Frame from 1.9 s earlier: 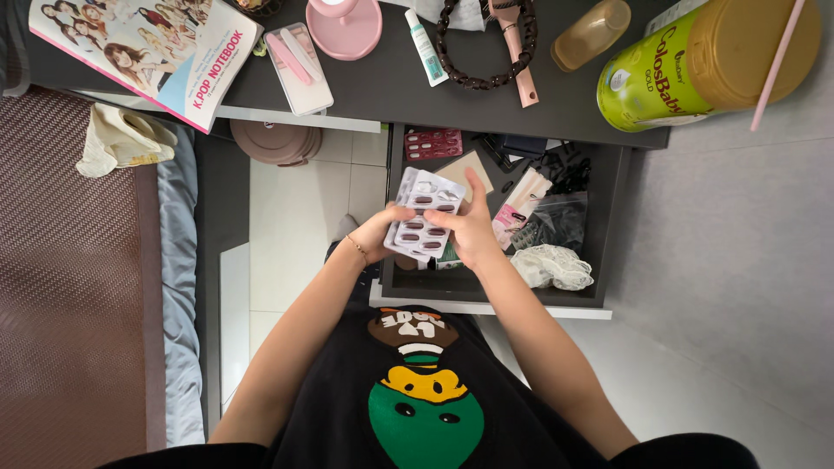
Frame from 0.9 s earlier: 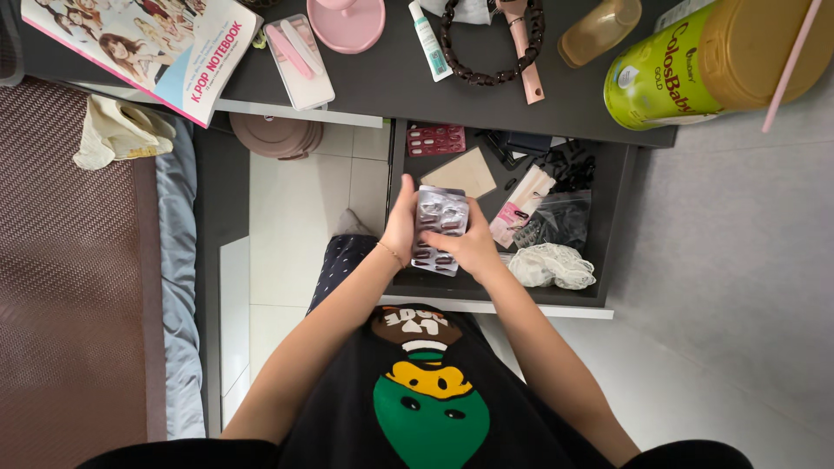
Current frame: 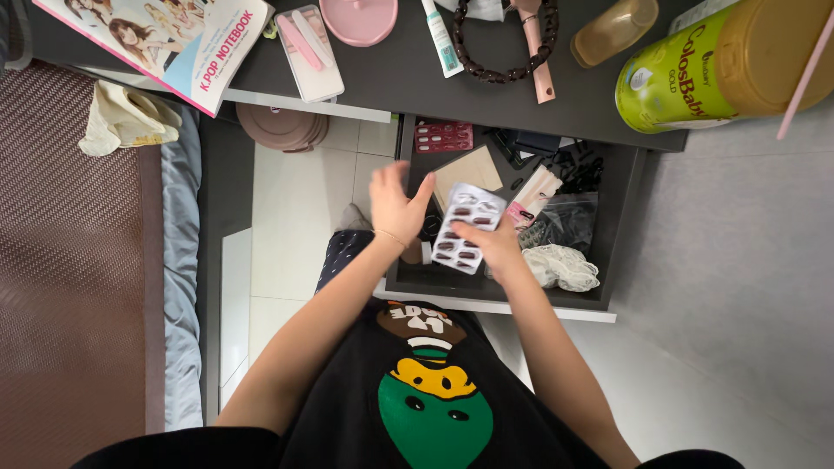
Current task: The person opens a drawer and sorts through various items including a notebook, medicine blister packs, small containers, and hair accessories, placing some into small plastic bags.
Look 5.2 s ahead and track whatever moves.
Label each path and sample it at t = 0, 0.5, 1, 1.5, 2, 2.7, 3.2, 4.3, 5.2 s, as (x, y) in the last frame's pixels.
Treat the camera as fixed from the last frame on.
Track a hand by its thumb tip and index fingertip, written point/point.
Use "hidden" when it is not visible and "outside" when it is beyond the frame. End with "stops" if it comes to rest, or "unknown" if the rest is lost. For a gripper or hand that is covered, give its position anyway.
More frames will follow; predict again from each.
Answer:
stack of silver capsule blister packs: (468, 228) (496, 208) (468, 207) (405, 208) (385, 199) (379, 200) (386, 199) (371, 209) (378, 206)
flat beige pad: (469, 175) (469, 175) (469, 175) (443, 186) (478, 210) (491, 208) (471, 223) (459, 215) (459, 215)
red pill blister pack: (443, 137) (443, 137) (443, 137) (443, 137) (443, 137) (443, 137) (443, 137) (443, 160) (459, 168)
left hand: (429, 183)/(404, 170) (405, 225)/(388, 198) (449, 228)/(414, 185) (411, 219)/(402, 198) (392, 206)/(381, 188) (385, 206)/(377, 189) (393, 205)/(384, 188) (378, 214)/(368, 198) (384, 211)/(376, 195)
right hand: (456, 227)/(463, 210) (490, 201)/(492, 192) (463, 204)/(461, 193) (448, 200)/(453, 171) (488, 213)/(499, 194) (513, 201)/(516, 197) (488, 212)/(493, 212) (451, 176)/(457, 156) (469, 163)/(476, 161)

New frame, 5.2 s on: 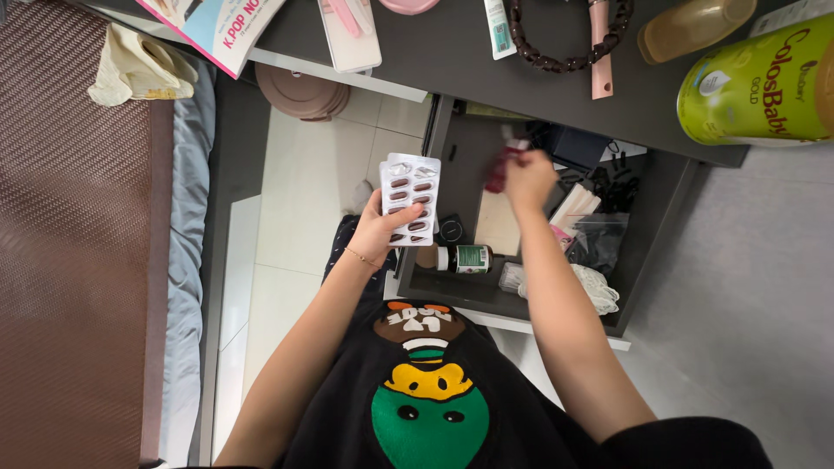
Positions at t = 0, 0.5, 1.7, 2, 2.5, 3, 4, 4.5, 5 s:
stack of silver capsule blister packs: (409, 201) (420, 198) (423, 202) (424, 202) (416, 195) (414, 193) (426, 193) (442, 204) (436, 206)
flat beige pad: (496, 223) (496, 223) (531, 234) (529, 235) (538, 198) (495, 197) (502, 144) (496, 173) (496, 173)
red pill blister pack: (504, 167) (486, 169) (495, 161) (495, 161) (495, 161) (495, 161) (495, 161) (523, 188) (487, 128)
left hand: (417, 208)/(407, 187) (427, 205)/(416, 185) (427, 206)/(415, 185) (428, 206)/(417, 184) (421, 200)/(409, 179) (419, 197)/(406, 179) (429, 203)/(415, 180) (446, 214)/(429, 189) (440, 216)/(423, 190)
right hand: (509, 158)/(515, 157) (488, 159)/(493, 158) (501, 235)/(552, 220) (501, 239)/(554, 204) (555, 183)/(564, 182) (482, 161)/(483, 156) (467, 185)/(468, 153) (510, 200)/(527, 174) (483, 135)/(484, 136)

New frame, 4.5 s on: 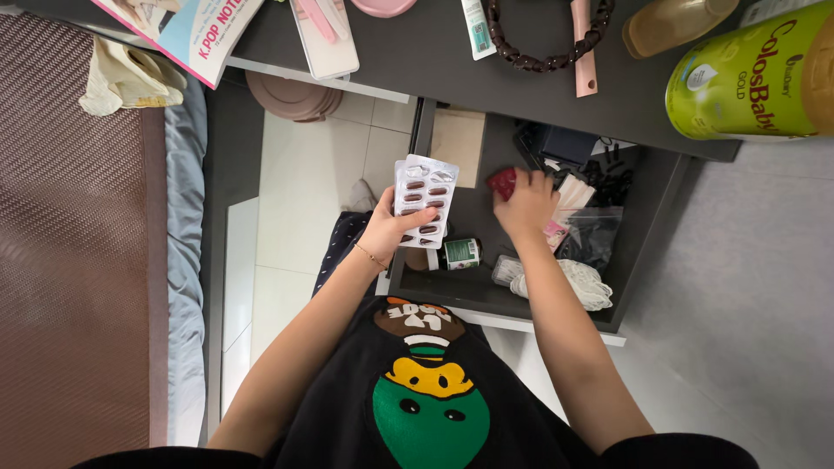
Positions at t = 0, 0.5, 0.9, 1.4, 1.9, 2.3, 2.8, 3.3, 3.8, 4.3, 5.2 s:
stack of silver capsule blister packs: (424, 201) (418, 203) (425, 203) (478, 183) (476, 150) stops
red pill blister pack: (506, 182) (469, 124) (456, 126) (456, 126) (456, 126) (456, 126) (456, 126) (456, 126) hidden hidden hidden
green-labelled pill bottle with white cap: (455, 254) (455, 254) (455, 254) (455, 254) (455, 254) (455, 254) (453, 260) (459, 201) (437, 194) (437, 193) (453, 188)
left hand: (432, 211)/(416, 186) (425, 212)/(410, 188) (435, 213)/(417, 187) (487, 188)/(451, 161) (420, 189)/(414, 180) (417, 209)/(420, 193) (410, 208)/(413, 198) (407, 206)/(410, 198) (408, 204)/(412, 195) (428, 199)/(404, 181) (408, 196)/(405, 192)
right hand: (500, 195)/(517, 169) (473, 131)/(475, 132) (487, 155)/(501, 142) (483, 196)/(481, 170) (464, 156)/(465, 150) (465, 151)/(451, 187) (464, 276)/(456, 240) (466, 218)/(471, 187) (432, 203)/(449, 174) (438, 242)/(451, 205) (473, 192)/(468, 200)

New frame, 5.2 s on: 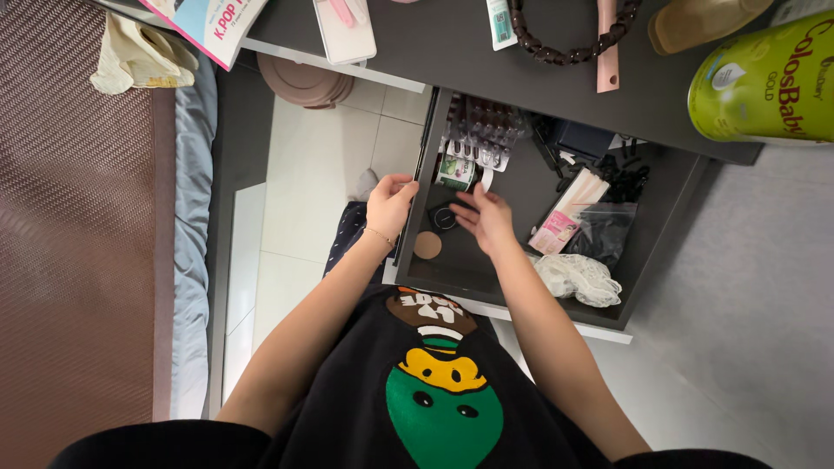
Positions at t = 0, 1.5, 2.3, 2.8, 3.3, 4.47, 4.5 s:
green-labelled pill bottle with white cap: (463, 175) (456, 152) stops
small black square compact: (443, 218) (451, 225) (436, 192) (375, 174) (244, 203) (179, 218) (179, 218)
left hand: (415, 183)/(412, 180) (407, 188)/(405, 185) (409, 203)/(412, 196) (326, 214)/(330, 202) (270, 251)/(272, 228) (177, 203)/(217, 192) (176, 203)/(216, 192)
right hand: (479, 183)/(474, 190) (451, 233)/(459, 215) (437, 202)/(455, 192) (379, 181)/(394, 170) (265, 201)/(272, 185) (199, 231)/(175, 195) (198, 230)/(174, 196)

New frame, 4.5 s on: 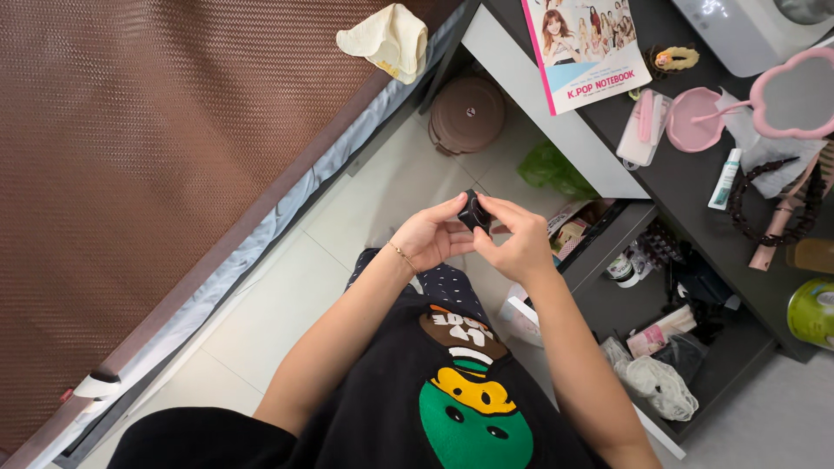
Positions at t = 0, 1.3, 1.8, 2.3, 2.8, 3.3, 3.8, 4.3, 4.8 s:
small black square compact: (476, 212) (491, 206) (489, 218) (501, 217) (491, 205) (480, 205) (478, 180) (492, 137) hidden
left hand: (458, 194)/(480, 202) (486, 227)/(491, 180) (476, 234)/(494, 207) (492, 246)/(482, 203) (485, 230)/(480, 184) (482, 230)/(477, 178) (436, 201)/(432, 185) (410, 214)/(407, 213) (429, 220)/(427, 220)
right hand: (477, 228)/(479, 193) (506, 217)/(501, 189) (489, 229)/(488, 190) (528, 217)/(505, 188) (498, 224)/(501, 190) (485, 217)/(485, 203) (482, 183)/(480, 182) (498, 139)/(499, 137) (461, 172)/(472, 165)

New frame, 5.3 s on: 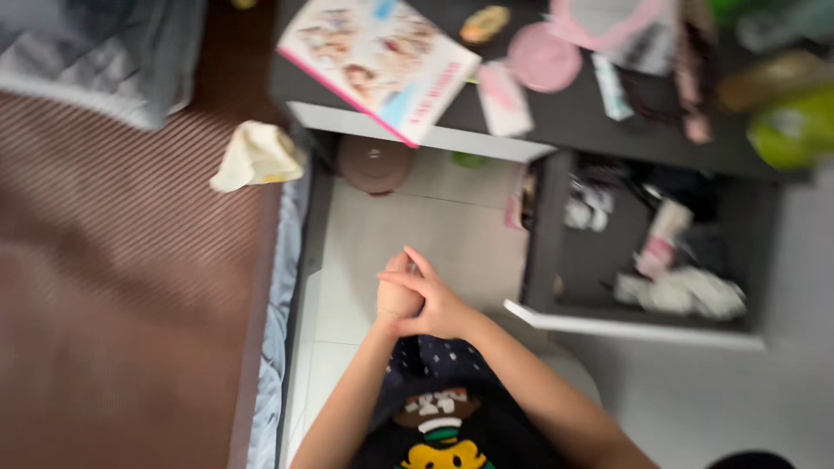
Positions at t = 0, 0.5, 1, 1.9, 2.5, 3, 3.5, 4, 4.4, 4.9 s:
white lace scrunchie: (691, 293) (691, 293) (662, 291) (567, 263) (560, 247) stops
clear zip bag of black hair ties: (704, 250) (704, 250) (704, 250) (704, 250) (700, 280) outside (668, 277) (632, 290) (628, 288) (610, 286)
single silver capsule blister pack: hidden hidden hidden hidden hidden outside outside (674, 300) (722, 261) (633, 142)
left hand: (423, 271)/(414, 259) (568, 298)/(559, 285) (596, 288)/(580, 269) (545, 263)/(554, 233) (595, 268)/(614, 223) (794, 299)/(762, 277) (633, 263)/(618, 263) (623, 284)/(606, 283) (617, 284)/(601, 282) (598, 280)/(583, 279)
right hand: (396, 324)/(392, 273) (597, 277)/(589, 272) (694, 301)/(698, 278) (641, 257)/(648, 246) (720, 260)/(716, 254) (825, 327)/(833, 325) (695, 300)/(704, 294) (656, 312)/(669, 281) (701, 284)/(708, 283) (611, 146)/(593, 150)

